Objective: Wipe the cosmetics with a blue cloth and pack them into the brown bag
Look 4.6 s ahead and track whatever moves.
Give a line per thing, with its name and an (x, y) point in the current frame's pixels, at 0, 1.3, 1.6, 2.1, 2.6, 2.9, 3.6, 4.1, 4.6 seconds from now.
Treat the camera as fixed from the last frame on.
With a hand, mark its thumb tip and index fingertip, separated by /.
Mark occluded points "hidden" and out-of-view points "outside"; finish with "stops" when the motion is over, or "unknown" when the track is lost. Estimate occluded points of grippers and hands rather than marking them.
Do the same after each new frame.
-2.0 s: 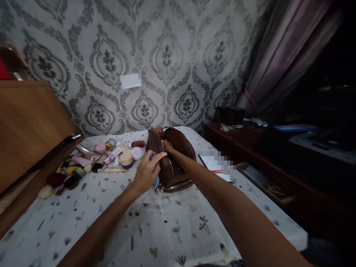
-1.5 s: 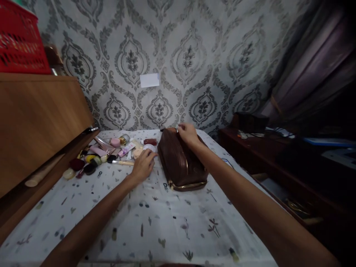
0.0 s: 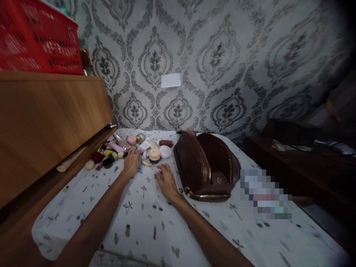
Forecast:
blue cloth: (137, 154) hidden (138, 149) (139, 150) (138, 146) (137, 161) (144, 173) (146, 175) (145, 176)
frosted jar with gold lid: (141, 138) (144, 137) (145, 138) (147, 139) (142, 145) (143, 157) (151, 174) (153, 174) (155, 176)
left hand: (140, 155)/(143, 152) (142, 141)/(141, 136) (146, 139)/(141, 137) (148, 141)/(145, 135) (141, 147)/(139, 140) (141, 161)/(142, 151) (148, 167)/(147, 160) (149, 174)/(153, 164) (149, 173)/(151, 163)
right hand: (158, 174)/(154, 167) (159, 173)/(155, 169) (158, 174)/(155, 169) (157, 174)/(154, 170) (158, 174)/(154, 170) (158, 173)/(154, 170) (159, 172)/(154, 165) (151, 177)/(153, 164) (148, 184)/(153, 165)

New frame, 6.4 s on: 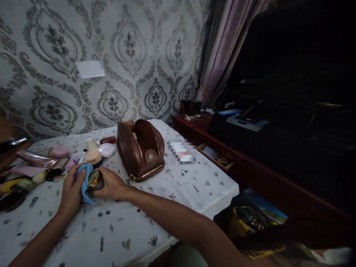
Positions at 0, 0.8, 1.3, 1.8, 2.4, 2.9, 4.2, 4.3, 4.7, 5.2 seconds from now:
frosted jar with gold lid: (95, 180) (99, 179) (96, 181) (95, 181) (98, 178) (97, 178) (100, 176) (102, 174) (102, 175) (101, 177)
left hand: (87, 168)/(88, 164) (92, 175)/(91, 167) (87, 174)/(87, 168) (85, 173)/(83, 168) (91, 174)/(97, 168) (92, 176)/(92, 176) (86, 177)/(88, 174) (90, 179)/(91, 177) (96, 182)/(92, 173) (91, 178)/(91, 172)
right hand: (89, 196)/(91, 173) (90, 192)/(92, 171) (85, 196)/(93, 168) (88, 187)/(94, 168) (88, 188)/(97, 172) (89, 192)/(93, 170) (90, 187)/(99, 170) (92, 187)/(99, 170) (94, 191)/(95, 163) (92, 192)/(94, 165)

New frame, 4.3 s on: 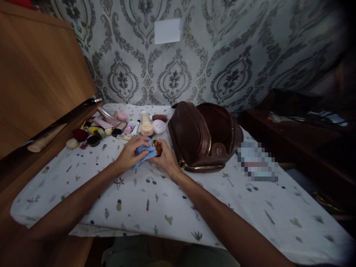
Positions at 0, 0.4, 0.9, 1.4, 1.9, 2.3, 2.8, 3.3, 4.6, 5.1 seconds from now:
blue cloth: (144, 154) (145, 153) (143, 152) (145, 146) (147, 146) (146, 147) (136, 148) (137, 147) (139, 150) (142, 152)
frosted jar with gold lid: (156, 148) (155, 149) (155, 151) (154, 151) (156, 148) (156, 150) (147, 149) (146, 150) (157, 141) (157, 138)
left hand: (148, 149)/(148, 147) (151, 154)/(148, 144) (148, 148)/(148, 142) (150, 153)/(150, 139) (147, 150)/(153, 144) (150, 156)/(152, 153) (143, 141)/(143, 144) (140, 136)/(142, 147) (144, 144)/(146, 142) (149, 147)/(143, 147)
right hand: (146, 156)/(153, 143) (146, 160)/(150, 136) (144, 160)/(149, 137) (150, 148)/(151, 143) (159, 136)/(156, 145) (152, 140)/(155, 145) (150, 149)/(149, 142) (150, 149)/(149, 141) (163, 136)/(161, 141) (160, 139)/(163, 137)

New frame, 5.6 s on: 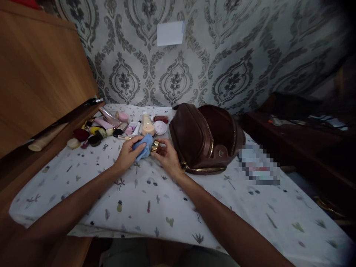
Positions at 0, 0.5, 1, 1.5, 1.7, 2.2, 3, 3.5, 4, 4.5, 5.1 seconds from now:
blue cloth: (144, 146) (137, 145) (146, 143) (192, 126) (192, 126) (184, 133) (185, 134) (186, 135) (185, 135) (186, 135) (182, 133)
frosted jar with gold lid: (155, 147) (146, 149) (168, 128) (241, 101) (221, 112) hidden hidden hidden hidden hidden hidden
left hand: (146, 143)/(146, 140) (140, 135)/(140, 137) (156, 127)/(155, 130) (182, 128)/(202, 123) (188, 132)/(208, 130) (183, 137)/(202, 130) stops
right hand: (150, 153)/(156, 141) (148, 156)/(149, 142) (171, 138)/(175, 116) (243, 107)/(254, 86) (222, 117)/(224, 102) (198, 131)/(196, 124) (195, 131)/(193, 126) (194, 134)/(195, 129) (195, 132)/(193, 127) (192, 130)/(194, 128) (217, 116)/(207, 116)

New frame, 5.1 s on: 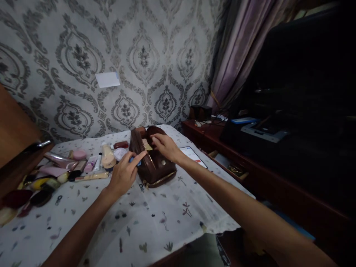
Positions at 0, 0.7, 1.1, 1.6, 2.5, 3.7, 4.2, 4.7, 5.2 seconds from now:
blue cloth: (132, 159) (106, 155) (100, 155) hidden hidden (108, 158) (108, 164) (109, 169) (110, 174)
dark red bottle with white cap: (121, 145) (121, 145) (121, 145) (121, 145) (122, 144) (121, 166) (121, 182) (118, 184) (121, 180)
round jar with peach lid: (108, 162) (109, 160) (95, 160) (95, 165) stops
round pale lilac compact: (120, 154) (120, 154) (120, 154) (117, 156) (112, 162) stops
left hand: (133, 164)/(146, 151) (115, 161)/(113, 155) (102, 163)/(104, 158) (123, 154)/(127, 151) (120, 148)/(117, 144) (116, 158)/(118, 155) (122, 167)/(121, 170) (115, 169)/(112, 177) (109, 171)/(111, 166)
right hand: (152, 139)/(148, 139) (126, 194)/(117, 189) (124, 188)/(118, 183) (124, 189)/(118, 184) (123, 189)/(117, 187) (125, 180)/(130, 161) (118, 186)/(118, 179) (115, 188)/(114, 180) (118, 183)/(119, 173)

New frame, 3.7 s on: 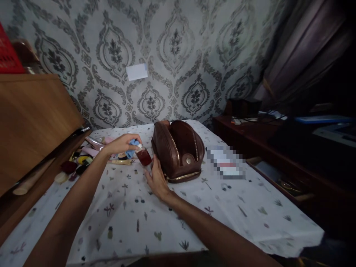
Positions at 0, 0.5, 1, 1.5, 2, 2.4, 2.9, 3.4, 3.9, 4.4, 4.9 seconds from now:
blue cloth: (132, 148) (132, 152) (132, 157) (133, 162) (134, 164) (138, 166) (139, 176) (128, 170) (133, 173) (140, 180) (134, 174)
dark red bottle with white cap: (144, 156) (142, 171) (140, 173) (142, 169) (139, 172) (140, 172) (141, 168) (141, 173) (142, 174) (145, 173) (140, 175)
left hand: (140, 148)/(141, 145) (144, 157)/(143, 160) (137, 158)/(135, 165) (132, 159)/(135, 155) (133, 166)/(137, 162) (137, 169)/(141, 167) (138, 179)/(141, 180) (131, 170)/(133, 167) (135, 174)/(139, 172) (140, 185)/(144, 188) (136, 174)/(139, 171)
right hand: (146, 170)/(152, 153) (139, 175)/(140, 168) (137, 175)/(136, 168) (139, 171)/(140, 163) (140, 157)/(137, 157) (142, 157)/(140, 157) (142, 158)/(141, 156) (141, 161)/(140, 158) stops

